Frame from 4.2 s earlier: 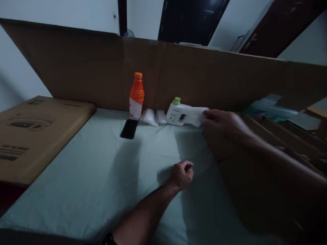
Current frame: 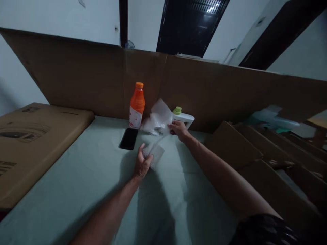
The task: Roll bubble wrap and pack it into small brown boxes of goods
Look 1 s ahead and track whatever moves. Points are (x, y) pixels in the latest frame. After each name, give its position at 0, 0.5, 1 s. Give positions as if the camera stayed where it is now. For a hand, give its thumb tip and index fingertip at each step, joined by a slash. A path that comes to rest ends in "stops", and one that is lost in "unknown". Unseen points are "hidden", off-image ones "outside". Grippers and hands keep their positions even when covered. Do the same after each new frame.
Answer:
wide bubble wrap roll: (154, 154) (153, 154) (163, 123)
loose bubble wrap sheet: (162, 114) (157, 124) (157, 124)
left hand: (151, 155)/(143, 145) (149, 152)/(143, 144) (156, 156)/(150, 147)
right hand: (167, 124)/(168, 127) (156, 149)/(157, 148) (165, 126)/(167, 118)

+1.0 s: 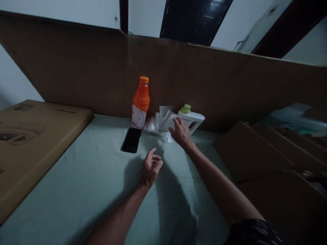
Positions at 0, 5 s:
left hand: (163, 161)/(156, 149) outside/(245, 226)

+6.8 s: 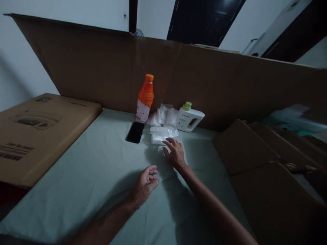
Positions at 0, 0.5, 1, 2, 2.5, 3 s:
small brown box of snack packets: (278, 203) (278, 203) (278, 203) (278, 203) (278, 203) (274, 220)
left hand: (160, 180)/(156, 167) (158, 178)/(156, 168) (157, 178)/(153, 170) outside outside/(239, 234) (264, 189)/(248, 171)
right hand: (164, 148)/(161, 142) (160, 151)/(156, 145) (155, 218)/(151, 203) outside outside outside

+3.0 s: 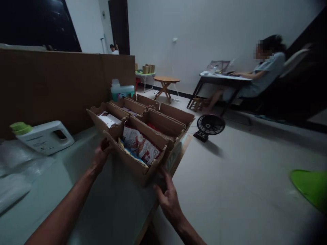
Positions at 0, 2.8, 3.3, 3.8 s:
small brown box of snack packets: (141, 151) hidden outside outside
rolled bubble wrap strip: (13, 195) (7, 183) (60, 171) (62, 171)
right hand: (156, 183)/(160, 166) (33, 174)/(37, 175) (84, 175)/(87, 167) (30, 231)/(35, 201)

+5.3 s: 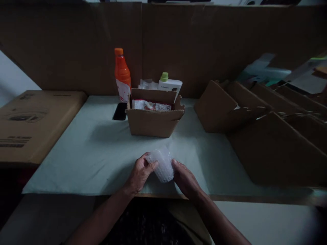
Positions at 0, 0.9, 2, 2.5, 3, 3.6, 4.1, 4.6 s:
small brown box of snack packets: (154, 114) (154, 114) (154, 114) (154, 114) (155, 107) stops
rolled bubble wrap strip: (162, 164) (153, 160) (147, 171) (146, 172) (146, 172) (145, 172) (149, 175) (148, 174)
left hand: (158, 161)/(158, 155) (138, 160)/(141, 152) (140, 189)/(140, 171) (137, 138)/(133, 127) (138, 123)/(136, 115) (143, 160)/(146, 149) (147, 167)/(147, 155) (145, 166)/(146, 154)
right hand: (172, 158)/(165, 164) (169, 157)/(166, 153) (156, 137)/(154, 131) (166, 135)/(169, 127) (164, 125)/(166, 121) (158, 143)/(154, 137) (173, 179)/(163, 170) (159, 206)/(154, 204)

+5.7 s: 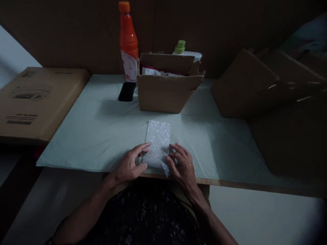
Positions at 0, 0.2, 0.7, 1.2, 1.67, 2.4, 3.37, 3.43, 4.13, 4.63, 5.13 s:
small brown box of snack packets: (168, 85) (168, 85) (168, 85) (168, 85) (168, 85) (168, 85) (171, 85) (171, 86) (160, 110) (157, 106) (155, 119)
rolled bubble wrap strip: (157, 146) (157, 144) (156, 142) (158, 147) (155, 151) (149, 150) (173, 152) (178, 153) (153, 107) (148, 116) (151, 118)
left hand: (145, 160)/(151, 143) (147, 156)/(150, 143) (147, 158)/(152, 144) (146, 155)/(150, 146) (146, 157)/(151, 148) (147, 156)/(140, 139) (155, 84)/(161, 86) (153, 89)/(161, 90) (130, 127)/(140, 126) (133, 123)/(138, 113) (135, 128)/(130, 118)
right hand: (168, 156)/(166, 156) (174, 155)/(170, 149) (164, 162)/(156, 158) (167, 163)/(163, 158) (165, 162)/(161, 154) (159, 157)/(156, 151) (179, 155)/(175, 156) (185, 155)/(180, 157) (163, 108)/(162, 108) (154, 114)/(154, 113) (184, 142)/(187, 125)

